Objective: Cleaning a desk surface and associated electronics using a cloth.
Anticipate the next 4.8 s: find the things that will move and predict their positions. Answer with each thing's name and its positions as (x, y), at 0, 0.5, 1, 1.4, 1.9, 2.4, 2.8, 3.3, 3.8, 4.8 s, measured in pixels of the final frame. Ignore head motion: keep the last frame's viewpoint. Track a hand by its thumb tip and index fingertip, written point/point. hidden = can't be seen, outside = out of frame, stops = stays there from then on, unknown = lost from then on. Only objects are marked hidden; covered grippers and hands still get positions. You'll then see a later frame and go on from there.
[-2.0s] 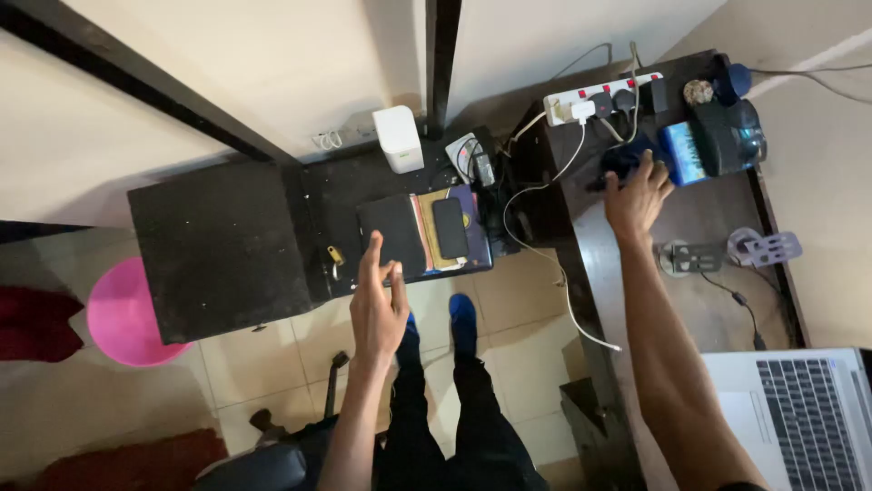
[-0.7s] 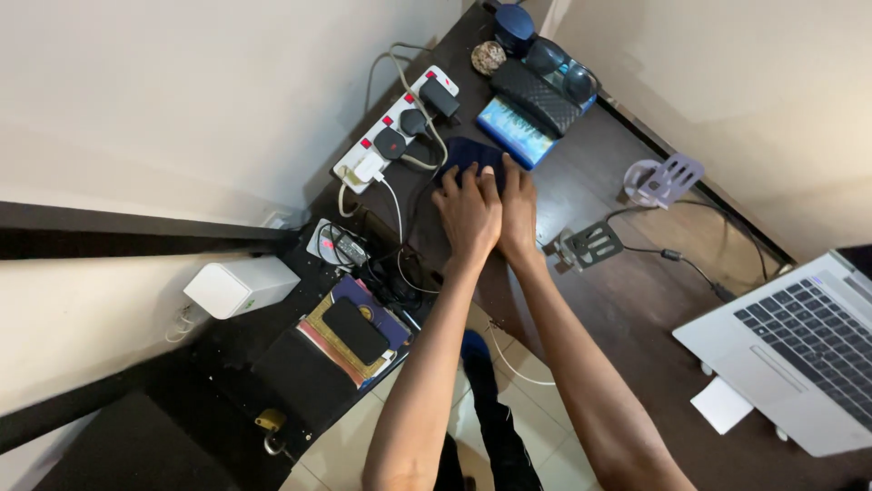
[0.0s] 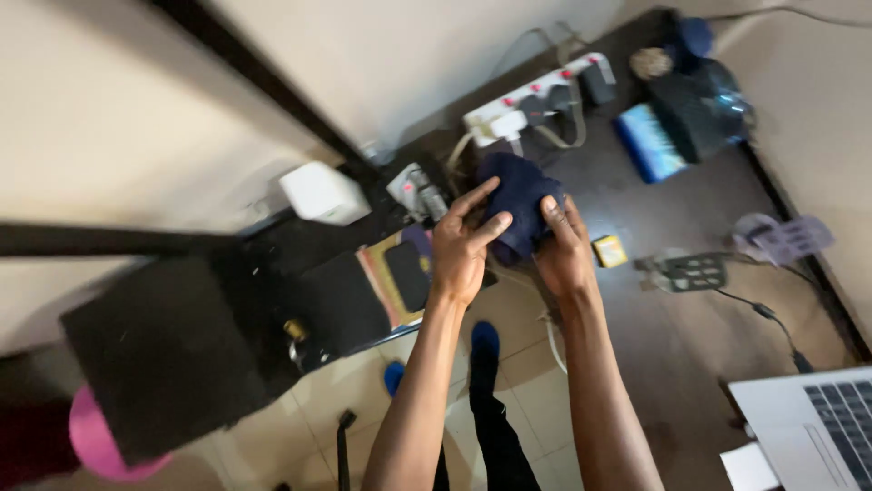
dark blue cloth: (519, 205) (204, 310) (129, 344) (139, 325) (51, 329) (126, 309) (26, 307) (118, 335) (126, 336) (102, 377)
left hand: (506, 217)/(494, 180) (195, 336)/(174, 312) (145, 355)/(123, 346) (97, 400)/(85, 390) (81, 415)/(63, 410) (31, 432)/(43, 424) (38, 432)/(69, 421) (60, 422)/(70, 428) (90, 396)/(86, 388) (69, 446)/(67, 437)
right hand: (547, 200)/(535, 183) (224, 300)/(220, 287) (131, 330)/(129, 300) (125, 344)/(124, 314) (60, 350)/(37, 331) (134, 328)/(123, 307) (31, 323)/(18, 304) (128, 355)/(119, 341) (137, 359)/(120, 339) (79, 410)/(62, 389)

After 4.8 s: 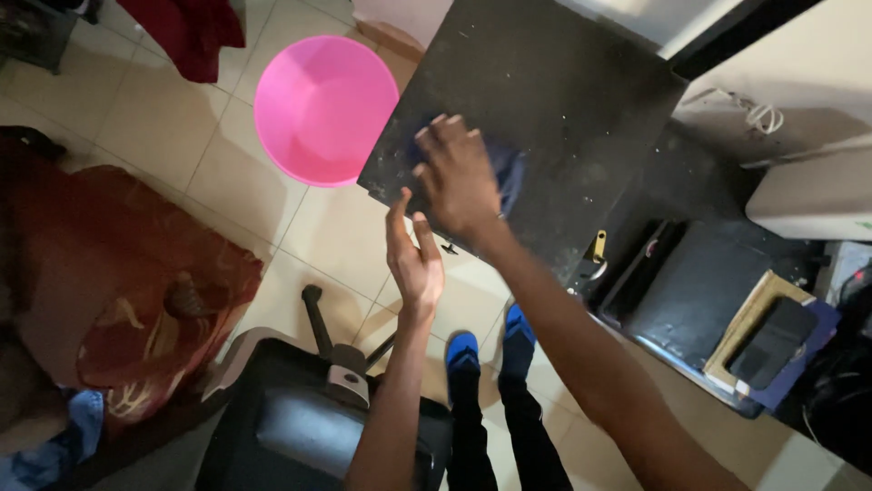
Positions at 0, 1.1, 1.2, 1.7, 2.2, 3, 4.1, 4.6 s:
dark blue cloth: (470, 166) (539, 216) (529, 225) (484, 109) (467, 218) (648, 126) (564, 175) (528, 228)
left hand: (421, 217)/(409, 195) (430, 215)/(424, 193) (424, 218)/(419, 196) (369, 214)/(358, 193) (395, 208)/(376, 187) (507, 223)/(496, 196) (499, 243)/(489, 217) (491, 245)/(477, 218)
right hand: (419, 172)/(425, 133) (499, 222)/(515, 180) (492, 238)/(500, 195) (445, 95)/(466, 61) (429, 258)/(410, 224) (621, 142)/(655, 117) (536, 155)/(566, 131) (493, 256)/(490, 215)

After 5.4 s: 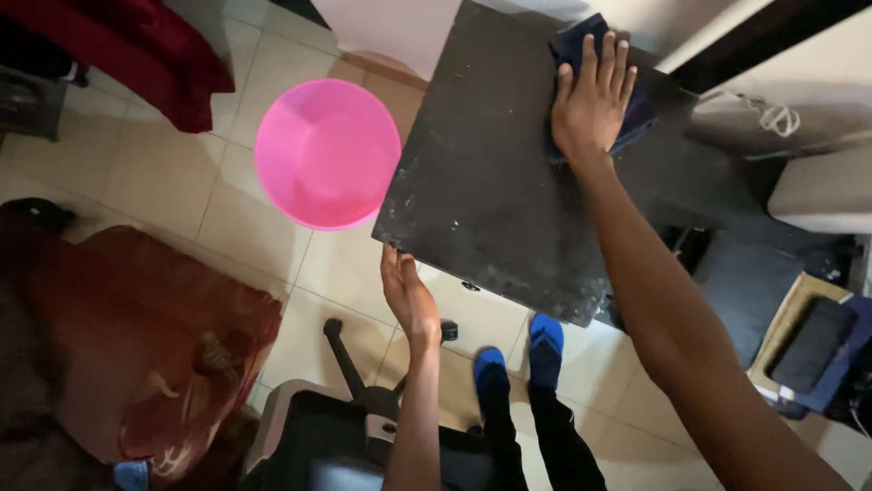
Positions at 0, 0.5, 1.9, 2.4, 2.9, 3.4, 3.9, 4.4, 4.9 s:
dark blue cloth: (599, 85) (441, 111) (622, 255) (654, 331) (732, 419) outside outside outside outside
left hand: (407, 259)/(387, 239) (385, 265)/(371, 243) (499, 337)/(484, 309) (607, 378)/(585, 335) (692, 440)/(678, 418) outside outside outside outside
right hand: (568, 67)/(592, 36) (394, 124)/(403, 84) (609, 269)/(635, 249) (710, 321)/(662, 293) (815, 430)/(763, 376) outside outside outside outside

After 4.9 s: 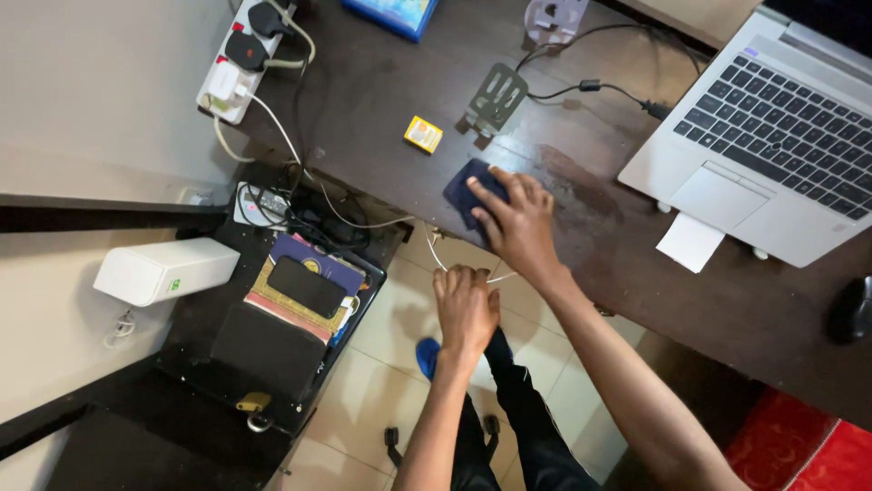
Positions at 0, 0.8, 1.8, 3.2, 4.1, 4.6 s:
dark blue cloth: (477, 195) (446, 158) (564, 182) (729, 238) (696, 251) (627, 277)
small yellow matchbox: (422, 134) (402, 130) (344, 199) (564, 219) (575, 238) (570, 243)
left hand: (496, 292)/(485, 272) (411, 150)/(392, 116) (363, 212)/(313, 191) (577, 237)/(552, 204) (583, 254)/(562, 223) (579, 261)/(559, 230)
right hand: (481, 212)/(477, 181) (437, 185)/(440, 149) (550, 197)/(566, 168) (707, 244)/(734, 228) (679, 263)/(699, 248) (622, 305)/(630, 281)

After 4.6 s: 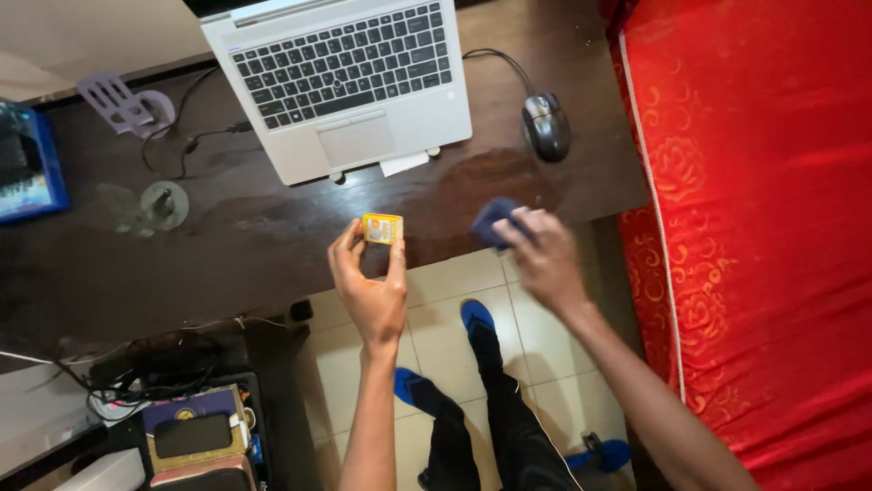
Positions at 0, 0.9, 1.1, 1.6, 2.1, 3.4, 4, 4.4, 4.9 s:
dark blue cloth: (500, 222) (579, 182) (634, 157) (619, 83) (590, 79) (471, 184) (368, 200) (321, 138) (387, 156)
small yellow matchbox: (381, 228) (380, 234) (370, 239) (390, 236) (418, 218) (357, 221) (317, 227) (297, 209) (261, 218)
left hand: (398, 243)/(359, 221) (392, 251)/(352, 231) (382, 254)/(340, 236) (400, 255)/(360, 236) (425, 239)/(388, 219) (381, 241)/(341, 219) (362, 239)/(321, 220) (345, 223)/(308, 204) (321, 225)/(292, 212)
right hand: (509, 252)/(502, 226) (566, 202)/(576, 177) (615, 170)/(628, 148) (612, 99)/(613, 72) (586, 102)/(585, 76) (462, 206)/(471, 179) (395, 246)/(369, 219) (327, 164)/(326, 131) (387, 187)/(381, 157)

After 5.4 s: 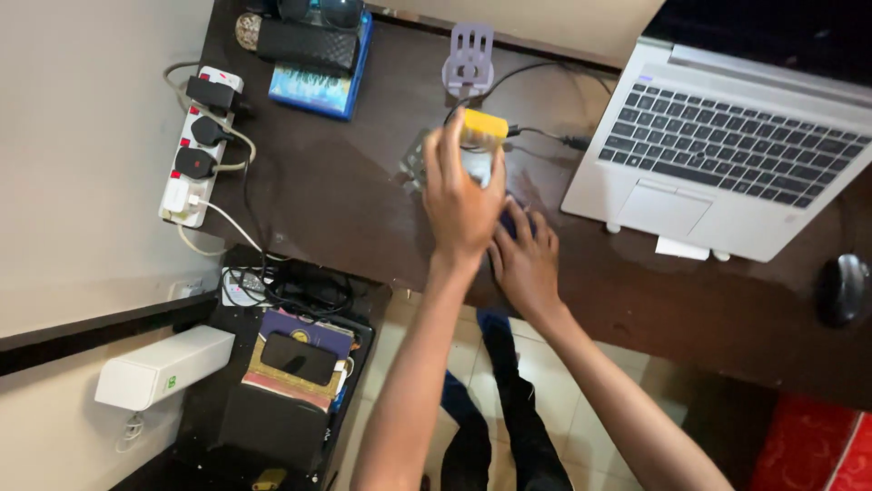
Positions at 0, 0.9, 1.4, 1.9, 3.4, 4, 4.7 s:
dark blue cloth: (511, 218) (497, 183) (519, 236) (475, 207) (373, 171) (344, 275) (415, 293)
small yellow matchbox: (482, 130) (470, 96) (470, 96) (470, 96) (470, 96) (470, 96) hidden
dark grey slotted phone stand: (416, 164) (416, 164) (416, 164) (425, 159) (432, 126) stops
left hand: (497, 152)/(462, 113) (508, 196)/(498, 181) (526, 275)/(513, 259) (454, 179)/(428, 127) (390, 249)/(378, 229) (371, 346)/(357, 331) (351, 478)/(351, 465)
right hand: (489, 246)/(491, 213) (481, 222)/(497, 183) (508, 275)/(511, 236) (459, 243)/(459, 212) (376, 201)/(365, 170) (368, 294)/(339, 282) (416, 326)/(416, 299)

